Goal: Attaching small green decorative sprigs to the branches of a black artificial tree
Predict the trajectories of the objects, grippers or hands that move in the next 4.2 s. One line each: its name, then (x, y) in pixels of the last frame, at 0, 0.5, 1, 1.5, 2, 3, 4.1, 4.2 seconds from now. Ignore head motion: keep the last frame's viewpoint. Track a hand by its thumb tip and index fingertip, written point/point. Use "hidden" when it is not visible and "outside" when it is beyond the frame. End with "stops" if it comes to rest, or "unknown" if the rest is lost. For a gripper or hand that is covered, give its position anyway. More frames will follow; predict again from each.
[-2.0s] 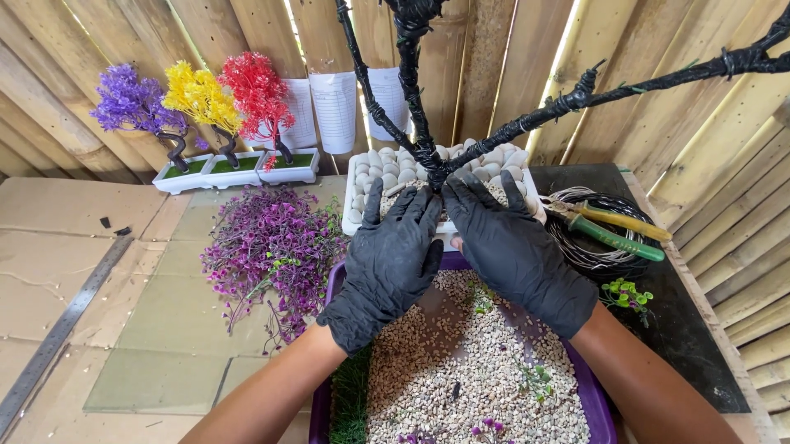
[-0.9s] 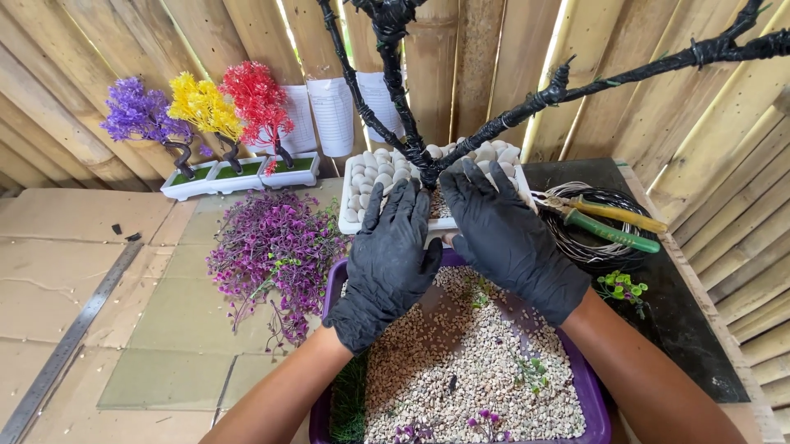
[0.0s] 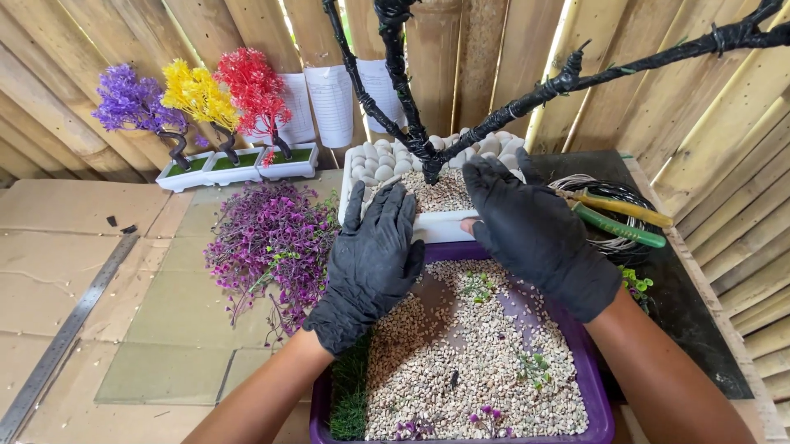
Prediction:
left hand: (421, 237)/(417, 189) (422, 237)/(415, 189) (432, 240)/(411, 167) (439, 229)/(423, 170) (414, 231)/(396, 163) (421, 249)/(420, 192) (446, 248)/(443, 188) (436, 258)/(436, 195)
right hand: (458, 227)/(459, 169) (460, 245)/(460, 186) (445, 236)/(452, 165) (441, 239)/(440, 172) (454, 235)/(453, 166) (453, 235)/(454, 167) (447, 230)/(439, 176) (451, 230)/(444, 173)

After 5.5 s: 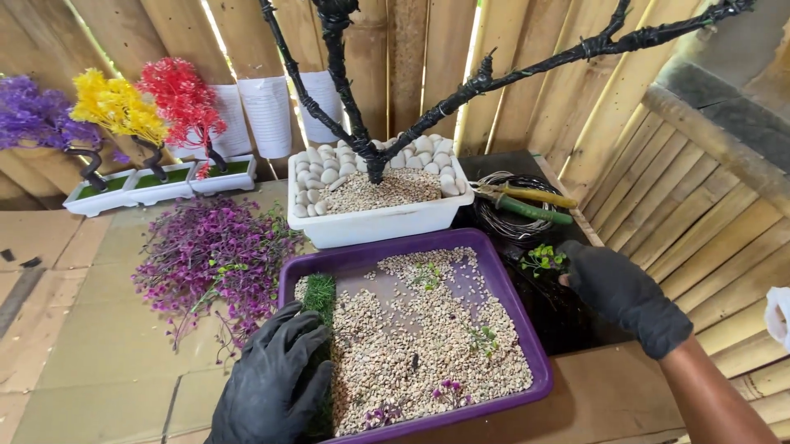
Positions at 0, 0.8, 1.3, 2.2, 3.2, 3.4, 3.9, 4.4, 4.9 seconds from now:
green leafy sprig with a purple bud: (543, 259) (398, 164) (391, 142) (416, 174) (421, 198) (419, 193) stops
left hand: (327, 362)/(329, 328) (386, 240)/(385, 222) (394, 204)/(394, 201) (375, 211)/(371, 197) (378, 217)/(379, 198) stops
right hand: (560, 280)/(563, 254) (404, 190)/(408, 180) (400, 187)/(406, 184) (421, 175)/(416, 170) (397, 209)/(393, 179) (392, 201)/(392, 175) (385, 203)/(393, 177) (397, 200)/(390, 188) (396, 199)/(394, 192)

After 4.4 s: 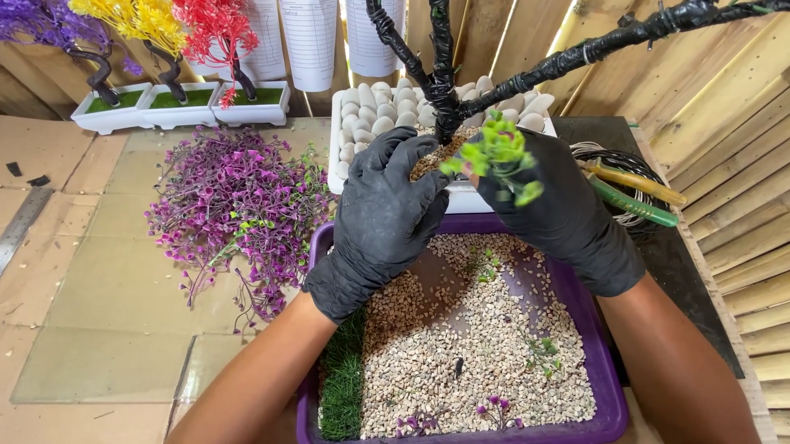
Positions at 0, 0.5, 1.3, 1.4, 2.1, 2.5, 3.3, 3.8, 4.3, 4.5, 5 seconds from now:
green leafy sprig with a purple bud: (496, 155) (501, 160) (482, 147) (481, 145) (468, 139) (462, 141) (460, 167) (460, 205) (455, 228) (454, 235) (460, 234)
left hand: (444, 193)/(449, 167) (446, 193)/(448, 171) (444, 193)/(459, 161) (444, 193)/(458, 161) (443, 190)/(438, 169) (445, 194)/(456, 166) (442, 196)/(452, 168) (445, 207)/(453, 173) (443, 211)/(461, 175) (443, 198)/(463, 173) (444, 192)/(460, 174)
right hand: (471, 172)/(465, 156) (472, 172)/(469, 161) (470, 178)/(468, 140) (462, 173)/(464, 142) (465, 168)/(471, 144) (469, 170)/(484, 133) (492, 181)/(471, 141) (461, 223)/(463, 176) (472, 201)/(463, 192) (474, 209)/(463, 193) (483, 196)/(470, 184)

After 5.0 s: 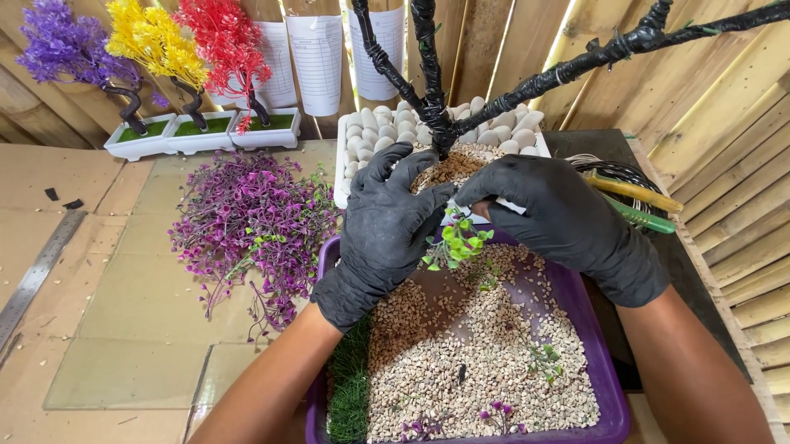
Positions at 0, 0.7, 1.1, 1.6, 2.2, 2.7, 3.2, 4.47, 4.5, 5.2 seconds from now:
green leafy sprig with a purple bud: (456, 242) (446, 247) (454, 249) (450, 247) (439, 242) (438, 240) (439, 238) (438, 236) (437, 237) (439, 243)
left hand: (440, 203)/(453, 186) (438, 207)/(454, 186) (436, 216)/(453, 183) (431, 203)/(449, 181) (432, 203)/(452, 178) (432, 205)/(452, 175) (432, 206)/(453, 172) (433, 200)/(455, 176) (434, 200)/(456, 177) (424, 204)/(453, 184)
right hand: (475, 205)/(462, 195) (468, 216)/(457, 212) (476, 214)/(460, 198) (463, 206)/(457, 189) (460, 203)/(458, 195) (451, 217)/(452, 194) (453, 216)/(451, 204) (447, 199)/(449, 176) (447, 199)/(450, 179) (445, 206)/(445, 186)

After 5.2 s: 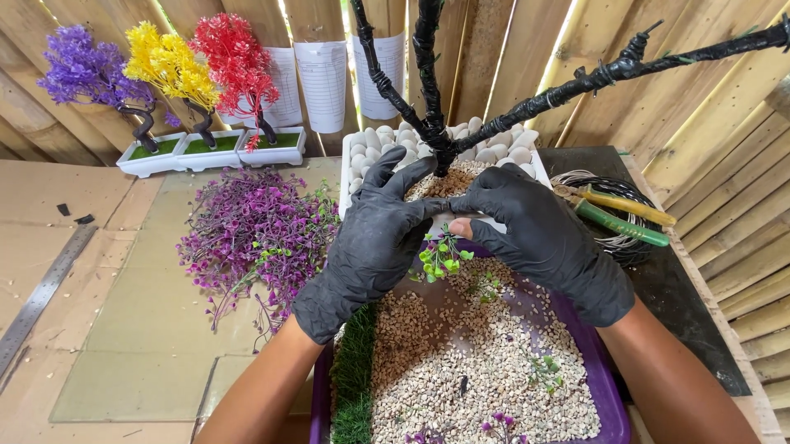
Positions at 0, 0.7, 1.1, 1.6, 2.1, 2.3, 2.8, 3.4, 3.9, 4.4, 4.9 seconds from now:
left hand: (427, 219)/(455, 199) (424, 213)/(457, 204) (426, 217)/(454, 199) (421, 218)/(458, 197) (416, 228)/(459, 207) (417, 226)/(456, 206) (444, 234)/(456, 206) (429, 238)/(450, 207) (435, 239)/(451, 210) (423, 238)/(449, 209) (427, 239)/(453, 208)
right hand: (448, 220)/(447, 202) (445, 235)/(449, 210) (450, 236)/(450, 205) (474, 232)/(458, 201) (480, 228)/(469, 208) (470, 237)/(470, 222) (480, 234)/(463, 225) (475, 234)/(451, 222) (463, 234)/(452, 224) (458, 237)/(455, 227) (466, 236)/(461, 227)

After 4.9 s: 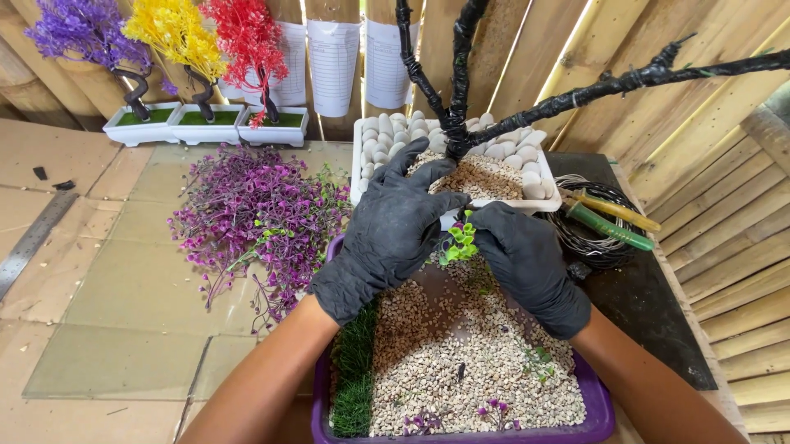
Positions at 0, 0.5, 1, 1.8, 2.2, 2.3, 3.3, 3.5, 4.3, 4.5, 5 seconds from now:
green leafy sprig with a purple bud: (460, 242) (457, 239) (464, 226) (464, 201) (462, 200) (461, 200) (458, 203) (456, 203) (463, 206) stops
left hand: (439, 228)/(467, 199) (440, 210)/(472, 188) (453, 215)/(474, 189) (431, 221)/(458, 200) (433, 218)/(459, 197) (432, 218)/(457, 197) (428, 211)/(445, 182) (428, 213)/(443, 180) (398, 218)/(407, 124) (378, 233)/(380, 176) (363, 302)/(374, 288)
right hand: (474, 228)/(470, 219) (466, 227)/(470, 211) (473, 230)/(473, 203) (474, 218)/(476, 191) (473, 218)/(478, 189) (473, 219)/(476, 188) (460, 218)/(474, 199) (458, 220)/(472, 196) (497, 247)/(508, 173) (547, 276)/(557, 195) (616, 431)/(559, 362)

